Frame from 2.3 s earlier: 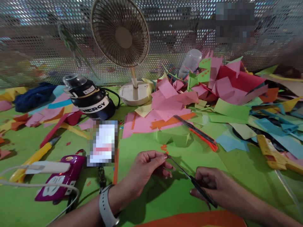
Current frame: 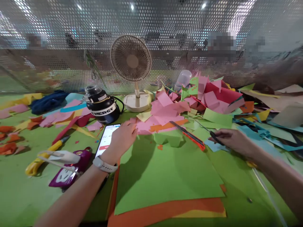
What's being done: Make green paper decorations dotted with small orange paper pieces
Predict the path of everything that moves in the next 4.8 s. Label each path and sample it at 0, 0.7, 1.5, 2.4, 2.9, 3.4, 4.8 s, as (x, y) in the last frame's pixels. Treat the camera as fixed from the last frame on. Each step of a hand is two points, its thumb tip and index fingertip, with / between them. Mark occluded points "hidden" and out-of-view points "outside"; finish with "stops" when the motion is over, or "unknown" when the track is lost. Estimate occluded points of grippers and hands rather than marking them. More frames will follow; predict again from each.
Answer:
yellow hot glue gun: (251, 163) (251, 163) (251, 163) (251, 163) (251, 163) (250, 156) (206, 147)
green paper cutout: (168, 138) (168, 138) (170, 139) (168, 150) (168, 157) (166, 160) (163, 151)
left hand: (136, 129)/(139, 126) (161, 132)/(159, 135) (162, 144)/(156, 146) (160, 157)/(155, 155) (163, 162)/(163, 155) (160, 157)/(157, 156) (157, 151)/(158, 154)

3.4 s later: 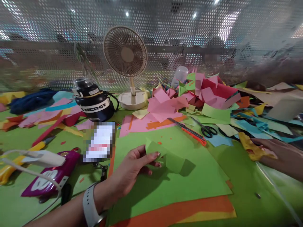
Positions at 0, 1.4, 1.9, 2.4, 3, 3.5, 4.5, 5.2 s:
yellow hot glue gun: (252, 149) (210, 137) (186, 151) (185, 153) (184, 155) (179, 160) (177, 161) (178, 158)
green paper cutout: (166, 158) (162, 147) (158, 150) (162, 163) (161, 176) (156, 182) stops
left hand: (159, 154)/(157, 153) (157, 146)/(157, 150) (157, 148)/(159, 152) (157, 148)/(158, 151) (156, 150)/(152, 154) (151, 151)/(145, 152) stops
right hand: (255, 151)/(248, 139) (202, 141)/(195, 140) (176, 161)/(185, 163) unknown

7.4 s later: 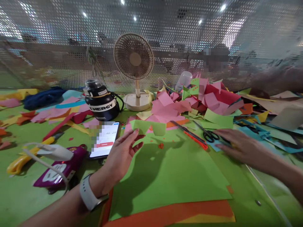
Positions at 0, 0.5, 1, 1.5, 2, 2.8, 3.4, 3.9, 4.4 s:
green paper cutout: (148, 127) (150, 130) (150, 130) (159, 139) (152, 139) (149, 140) (156, 144) (158, 146) (160, 148)
left hand: (139, 132)/(137, 130) (140, 132)/(138, 132) (140, 132)/(138, 133) (150, 143)/(149, 143) (150, 143)/(151, 146) (153, 145)/(154, 146) (155, 148)/(154, 152) (156, 149)/(154, 156) (158, 152)/(156, 159)
right hand: (219, 145)/(213, 133) (163, 154)/(162, 138) (173, 134)/(167, 129) (170, 135)/(158, 126) (155, 146)/(149, 128) (152, 152)/(146, 135) (158, 140)/(152, 126) (155, 139)/(156, 140) (161, 131)/(164, 140)

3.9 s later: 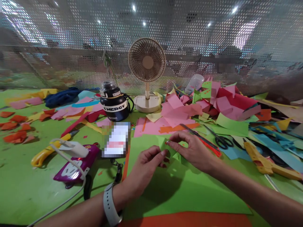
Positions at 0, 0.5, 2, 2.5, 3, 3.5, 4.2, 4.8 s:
left hand: (169, 152)/(167, 159) (172, 155)/(169, 163) (167, 153)/(163, 138) (165, 150)/(164, 143) (167, 150)/(165, 144) (167, 151)/(167, 145) (166, 150)/(162, 140) (160, 143)/(156, 132)
right hand: (168, 142)/(168, 143) (174, 134)/(176, 144) (173, 147)/(171, 149) (173, 148)/(171, 150) (169, 153)/(170, 152) (169, 152)/(172, 155) (171, 156)/(166, 144) (173, 156)/(167, 146)

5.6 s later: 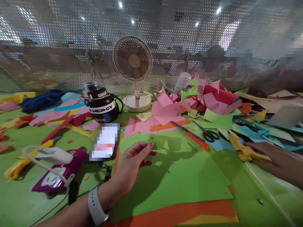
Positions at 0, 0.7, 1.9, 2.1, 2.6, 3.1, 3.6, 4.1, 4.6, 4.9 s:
yellow hot glue gun: (243, 149) (252, 136) (186, 151) (186, 151) (185, 150) (184, 151) (184, 152) (184, 152) (190, 152) (214, 149)
green paper cutout: (165, 143) (160, 142) (164, 137) (164, 137) (163, 137) (164, 137) (163, 137) (163, 138) (157, 136) (154, 132)
left hand: (153, 146)/(150, 147) (155, 147)/(150, 148) (154, 145)/(154, 145) (155, 145)/(153, 146) (154, 146)/(153, 146) (155, 145)/(153, 146) (155, 146)/(153, 146) (155, 146)/(153, 146) (153, 145)/(153, 145) (147, 139)/(145, 137)
right hand: (253, 156)/(242, 143) (257, 147)/(253, 135) (180, 164)/(177, 157) (180, 164)/(179, 161) (178, 161)/(181, 165) (177, 161)/(181, 162) (177, 162)/(177, 156) (177, 161)/(177, 153) (185, 161)/(192, 161) (213, 156)/(213, 149)

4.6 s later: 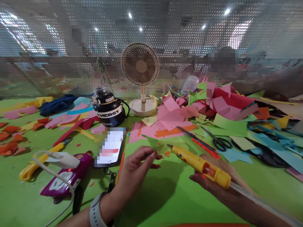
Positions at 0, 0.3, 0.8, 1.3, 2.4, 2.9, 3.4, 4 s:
yellow hot glue gun: (200, 165) (227, 161) (237, 156) stops
green paper cutout: (163, 144) (160, 139) (156, 136) (158, 139) (166, 150) (163, 149) (164, 149) (170, 154)
left hand: (158, 154)/(159, 154) (153, 147)/(150, 144) (150, 143)/(145, 141) (151, 145)/(148, 143) (159, 154)/(158, 153) (161, 156)/(160, 154) (161, 156)/(160, 154) (164, 159)/(164, 158)
right hand: (195, 175)/(202, 174) (226, 169)/(226, 161) (245, 164)/(235, 153) (188, 171)/(182, 145) (171, 165)/(164, 144) (162, 174)/(158, 146) (161, 176)/(158, 147) (171, 153)/(166, 138)

